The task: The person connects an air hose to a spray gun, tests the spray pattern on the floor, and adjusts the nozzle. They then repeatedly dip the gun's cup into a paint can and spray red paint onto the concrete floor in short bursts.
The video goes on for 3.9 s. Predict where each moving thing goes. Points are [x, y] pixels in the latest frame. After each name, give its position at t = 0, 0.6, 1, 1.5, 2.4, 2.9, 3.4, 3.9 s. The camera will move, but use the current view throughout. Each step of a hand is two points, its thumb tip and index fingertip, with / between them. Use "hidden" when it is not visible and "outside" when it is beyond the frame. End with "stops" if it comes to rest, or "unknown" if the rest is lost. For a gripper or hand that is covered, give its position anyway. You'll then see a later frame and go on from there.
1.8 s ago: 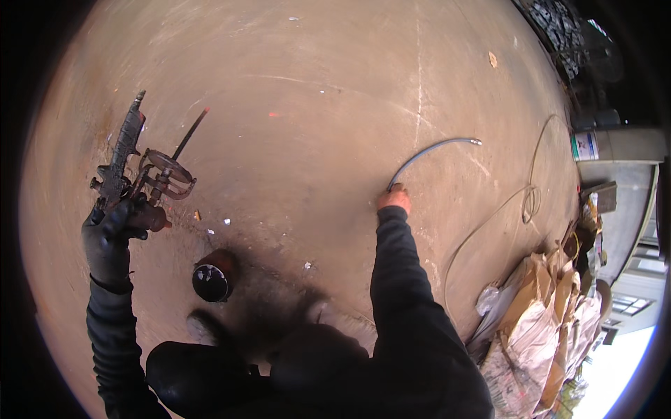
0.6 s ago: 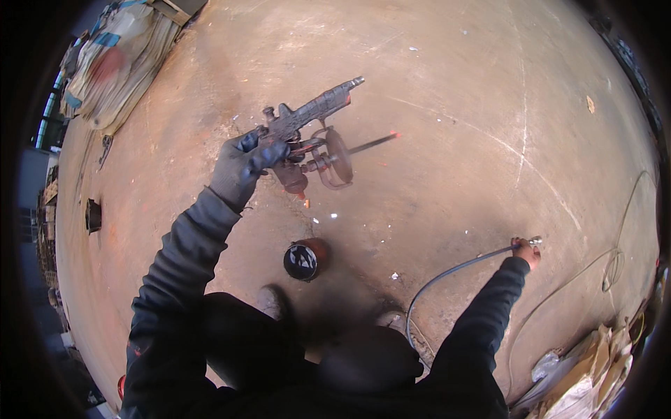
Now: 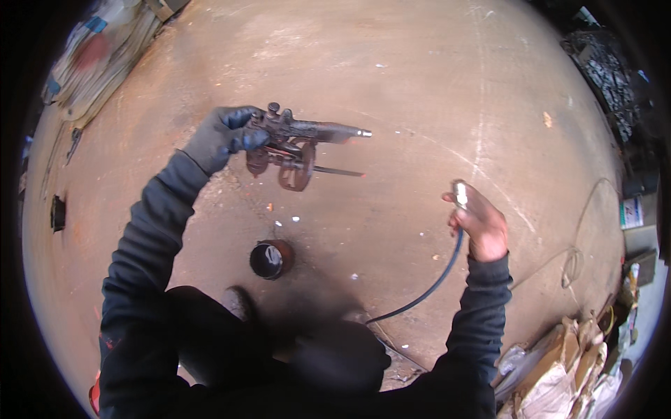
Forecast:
paint-stained spray gun: [288, 141] [321, 149] [316, 180] [315, 207] [313, 235] [349, 231] [286, 215] [280, 248]
blue air hose with metal coupler: [438, 283] [428, 320] [410, 327] [408, 335] [408, 365] [397, 325] [316, 298] [318, 313]
left hand: [265, 136]/[270, 126] [302, 126]/[313, 113] [292, 162]/[304, 143] [296, 198]/[302, 181] [305, 240]/[315, 207] [355, 236]/[356, 207] [181, 182]/[183, 151] [266, 285]/[256, 239]
right hand: [462, 216]/[459, 186] [424, 212]/[429, 200] [398, 237]/[411, 214] [386, 248]/[398, 225] [359, 289]/[368, 258] [335, 258]/[339, 209] [285, 248]/[291, 200] [284, 271]/[286, 247]

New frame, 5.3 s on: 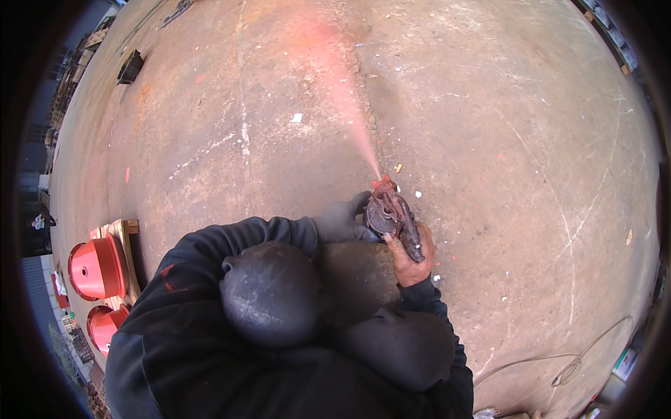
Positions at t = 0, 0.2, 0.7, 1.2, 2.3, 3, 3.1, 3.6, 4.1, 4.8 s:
left hand: [376, 239]/[372, 193] [377, 239]/[374, 194] [375, 239]/[375, 195] [376, 239]/[379, 198] [355, 234]/[363, 214] [339, 229]/[353, 223] [339, 227]/[353, 221] [343, 220]/[347, 217] [346, 212]/[352, 209] [344, 188]/[356, 188]
right hand: [385, 239]/[406, 224] [388, 234]/[403, 225] [388, 235]/[401, 230] [390, 241]/[405, 229] [389, 241]/[409, 227] [392, 239]/[407, 232] [392, 238]/[408, 231] [391, 240]/[406, 229] [391, 241]/[405, 228] [401, 244]/[413, 220]

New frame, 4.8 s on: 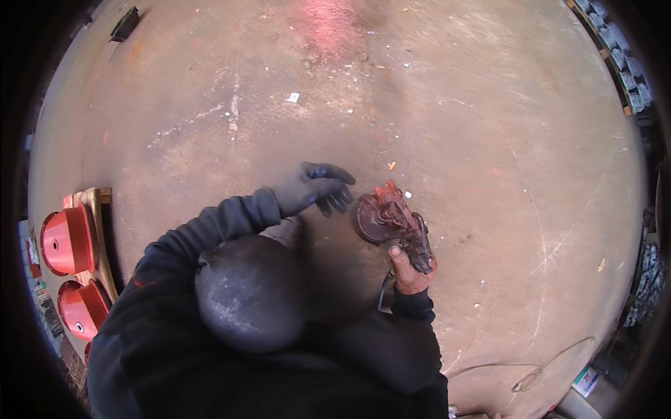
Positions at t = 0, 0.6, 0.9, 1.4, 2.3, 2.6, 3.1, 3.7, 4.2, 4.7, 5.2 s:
paint-stained spray gun: [396, 220] [413, 223] [448, 240] [493, 268] [527, 245] [526, 247] [529, 244] [527, 238] [525, 241] [526, 229] [525, 232]
blue air hose with metal coupler: [383, 293] [391, 292] [394, 292] [415, 303] [467, 335] [467, 334] [465, 319] [465, 309] [468, 309] [467, 317] [463, 318]
left hand: [340, 183]/[351, 183] [387, 181]/[386, 190] [391, 215]/[415, 181] [449, 294]/[481, 251] [493, 282]/[494, 251] [490, 286]/[498, 255] [489, 285]/[501, 254] [488, 277]/[500, 245] [487, 277]/[496, 246] [492, 271]/[505, 233] [484, 273]/[502, 236]
right hand: [392, 247]/[405, 223] [410, 259]/[422, 224] [457, 275]/[462, 229] [499, 297]/[498, 244] [544, 289]/[548, 257] [537, 267]/[543, 248] [536, 267]/[547, 249] [530, 260]/[543, 245] [538, 257]/[540, 242] [529, 256]/[544, 242] [536, 275]/[539, 261]

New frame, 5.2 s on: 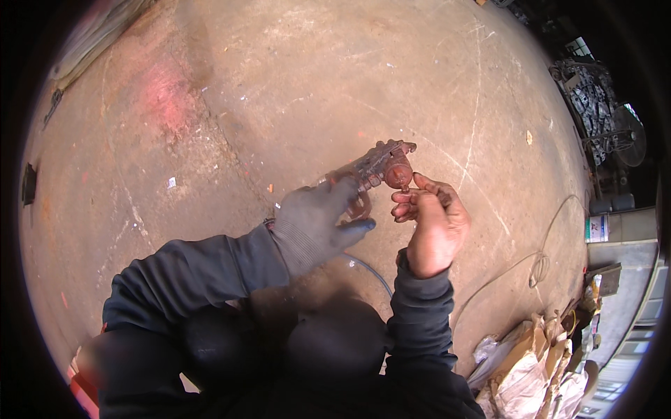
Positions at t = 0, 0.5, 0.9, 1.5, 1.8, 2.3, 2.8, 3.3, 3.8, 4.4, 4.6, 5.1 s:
paint-stained spray gun: [380, 168] [391, 190] [404, 204] [410, 214] [412, 225] [417, 208] [418, 211] [418, 210] [419, 210] [414, 193] [413, 190] [405, 187]
blue air hose with metal coupler: [373, 272] [388, 291] [392, 300] [390, 303] [386, 302] [382, 291] stops
left hand: [365, 225]/[356, 186] [366, 236]/[365, 207] [376, 245]/[378, 214] [381, 242]/[387, 215] [378, 250]/[386, 224] [387, 232]/[386, 212] [390, 233]/[390, 214] [392, 233]/[391, 215] [389, 237]/[391, 213] [388, 233]/[392, 198] [390, 235]/[395, 197] [383, 237]/[385, 204]
right hand: [421, 193]/[417, 179] [420, 215]/[423, 188] [426, 220]/[428, 209] [433, 229]/[435, 220] [444, 229]/[439, 224] [442, 216]/[442, 201] [447, 218]/[444, 205] [444, 214]/[443, 198] [469, 204]/[462, 201] [436, 218]/[428, 219] [430, 214]/[426, 219] [433, 213]/[422, 218]

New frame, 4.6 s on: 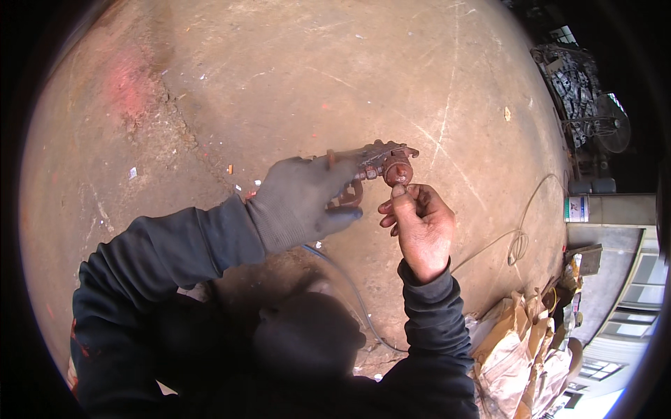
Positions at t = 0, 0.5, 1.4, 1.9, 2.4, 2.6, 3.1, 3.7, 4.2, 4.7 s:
paint-stained spray gun: [377, 163] [368, 160] stops
blue air hose with metal coupler: [348, 279] [345, 277] [344, 272] [341, 266] [337, 264] [339, 266] [343, 272] [347, 272] [334, 259] [334, 257]
left hand: [352, 215]/[356, 172] [346, 217]/[345, 180] [349, 213]/[352, 168] [347, 211]/[348, 168] stops
right hand: [398, 190]/[394, 196] [402, 189]/[390, 195] [390, 177]/[398, 157] [388, 177]/[399, 155] [379, 185]/[395, 153] [385, 183]/[395, 156] [401, 184]/[397, 162] [396, 182]/[394, 159] [378, 170]/[392, 148] [379, 178]/[395, 152]

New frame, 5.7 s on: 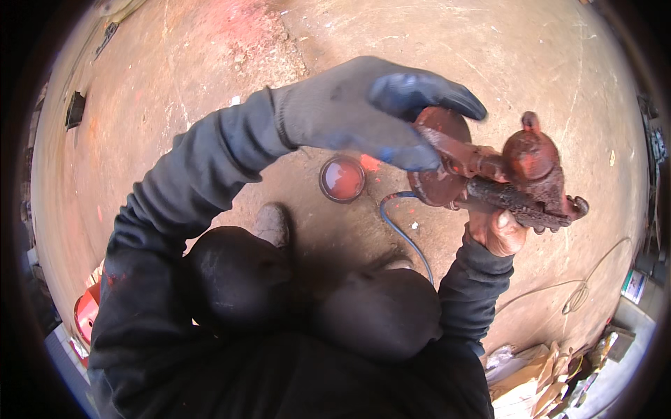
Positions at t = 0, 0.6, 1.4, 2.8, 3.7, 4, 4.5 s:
paint-stained spray gun: [501, 176] [409, 167] [352, 186] stops
blue air hose with metal coupler: [401, 233] [395, 249] hidden hidden hidden hidden hidden
left hand: [414, 174]/[466, 114] [280, 181]/[301, 149] [326, 208]/[328, 159] [308, 197]/[311, 190] [318, 205]/[321, 170] [316, 207]/[320, 173] [325, 211]/[322, 164]
right hand: [497, 224]/[509, 159] [411, 197]/[439, 149] [354, 218]/[362, 182] [351, 214]/[365, 192] [354, 213]/[367, 194] [350, 218]/[361, 193] [350, 217]/[365, 192]

